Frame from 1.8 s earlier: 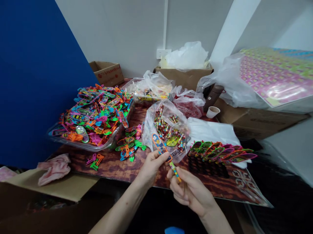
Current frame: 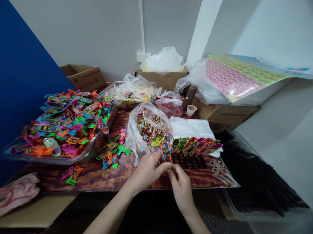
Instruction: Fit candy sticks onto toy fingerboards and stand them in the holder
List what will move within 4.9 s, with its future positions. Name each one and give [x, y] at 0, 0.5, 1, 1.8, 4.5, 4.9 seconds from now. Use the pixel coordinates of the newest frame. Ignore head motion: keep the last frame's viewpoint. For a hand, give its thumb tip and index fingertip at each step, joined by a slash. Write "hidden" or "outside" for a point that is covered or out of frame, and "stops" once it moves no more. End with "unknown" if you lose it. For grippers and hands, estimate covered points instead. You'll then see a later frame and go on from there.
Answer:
orange fingerboard with blue graphic: [166, 152] [192, 156] [187, 150] [194, 147] hidden hidden
candy stick with yellow tip: [171, 168] [186, 164] hidden hidden hidden hidden
left hand: [169, 162]/[165, 165] [174, 177]/[179, 168] [172, 178]/[177, 170] [185, 145]/[185, 146] unknown
right hand: [169, 169]/[166, 169] [180, 158]/[181, 161] [179, 154]/[180, 155] [182, 156]/[180, 154] [130, 161]/[127, 165] [152, 136]/[154, 129]

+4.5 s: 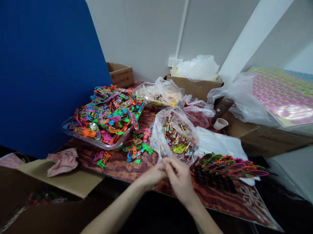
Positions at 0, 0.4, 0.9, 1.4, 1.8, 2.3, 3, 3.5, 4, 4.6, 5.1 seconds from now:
green fingerboard: [147, 148] [147, 148] [147, 148] [164, 145] [168, 155] [158, 149] [159, 153] [160, 154] [162, 154] [168, 153] [167, 155]
wrapped candy stick: hidden hidden [176, 150] [177, 150] [178, 151] [176, 148] [175, 163] [172, 166] [174, 169] [178, 173] [178, 175]
right hand: [166, 163]/[160, 166] [178, 142]/[180, 136] [180, 149]/[176, 145] [176, 147]/[176, 149] [172, 150]/[175, 152] [174, 148]/[173, 149] [170, 163]/[169, 163] [173, 167]/[170, 167] [174, 168]/[172, 172] [178, 177]/[174, 176] [177, 174]/[175, 180]

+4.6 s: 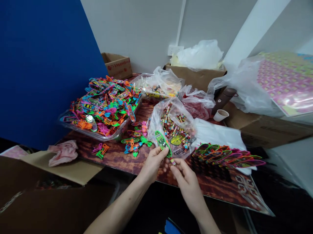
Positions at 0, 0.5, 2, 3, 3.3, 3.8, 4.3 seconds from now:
green fingerboard: [163, 144] [162, 145] [184, 148] [208, 163] [202, 159] [204, 154] [204, 152]
wrapped candy stick: [173, 162] [172, 164] [188, 166] [203, 167] [199, 164] hidden hidden
left hand: [171, 148]/[167, 156] [173, 153]/[167, 159] [190, 159]/[185, 162] [189, 155]/[190, 153] [188, 159]/[190, 158] [203, 156]/[203, 154] [202, 152]/[200, 156]
right hand: [172, 166]/[169, 165] [172, 163]/[169, 169] [185, 167]/[184, 172] [198, 160]/[197, 160] [196, 158]/[194, 160] stops

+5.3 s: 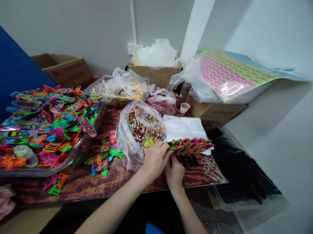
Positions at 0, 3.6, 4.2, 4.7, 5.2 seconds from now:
orange fingerboard with purple and yellow graphic: hidden hidden hidden [110, 149] [123, 144]
black slotted holder: [184, 161] [171, 160] [166, 158] stops
right hand: [169, 157]/[168, 154] [156, 161]/[158, 154] [159, 162]/[160, 156] [136, 137]/[136, 135] unknown

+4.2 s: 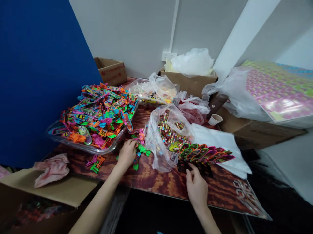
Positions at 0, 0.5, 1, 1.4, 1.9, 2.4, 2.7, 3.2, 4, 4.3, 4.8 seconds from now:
orange fingerboard with purple and yellow graphic: hidden [147, 146] [159, 144] [168, 155] [165, 161] [167, 167] [167, 170] [161, 158] [162, 157] [167, 156] [172, 158]
candy stick with blue tip: hidden hidden hidden [174, 170] [168, 176] [173, 175] [173, 178] [182, 174] [181, 174] [180, 175] [181, 180]
left hand: [134, 145]/[139, 141] [148, 153]/[153, 145] [157, 155]/[158, 148] [172, 166]/[171, 159] [172, 172]/[171, 170] [175, 179]/[177, 178] [176, 179]/[176, 179] [167, 157]/[167, 165] [172, 161]/[170, 169] [177, 160]/[173, 167] [181, 165]/[175, 172]
right hand: [187, 170]/[187, 164] [164, 140]/[165, 137] unknown

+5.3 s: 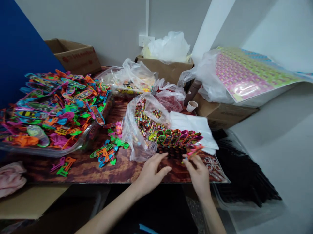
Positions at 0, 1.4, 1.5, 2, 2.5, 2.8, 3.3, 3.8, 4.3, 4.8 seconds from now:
orange fingerboard with purple and yellow graphic: [195, 151] [193, 143] [196, 143] hidden hidden hidden hidden hidden hidden hidden
candy stick with blue tip: [186, 161] [191, 151] hidden hidden hidden hidden hidden hidden hidden hidden
pink fingerboard: hidden hidden hidden [117, 129] [117, 129] [120, 125] [119, 129] [135, 148] [129, 148] [131, 146]
candy stick with pink tip: hidden hidden hidden hidden [145, 145] [147, 147] [144, 151] [145, 151] [146, 154] [142, 161]
left hand: [170, 169]/[170, 155] [171, 175]/[174, 158] [167, 176]/[171, 160] [137, 157]/[140, 149] [112, 137]/[117, 135] [118, 129]/[120, 120] [118, 133]/[120, 128] [124, 149]/[131, 156] [131, 146]/[132, 154] [135, 147]/[135, 156]
right hand: [183, 159]/[182, 158] [188, 148]/[189, 148] [189, 148]/[191, 148] [155, 155]/[150, 151] [144, 144]/[143, 143] [145, 147]/[144, 146] [139, 151]/[140, 149] [141, 152]/[135, 149] [145, 158]/[142, 156] [143, 164]/[138, 162]

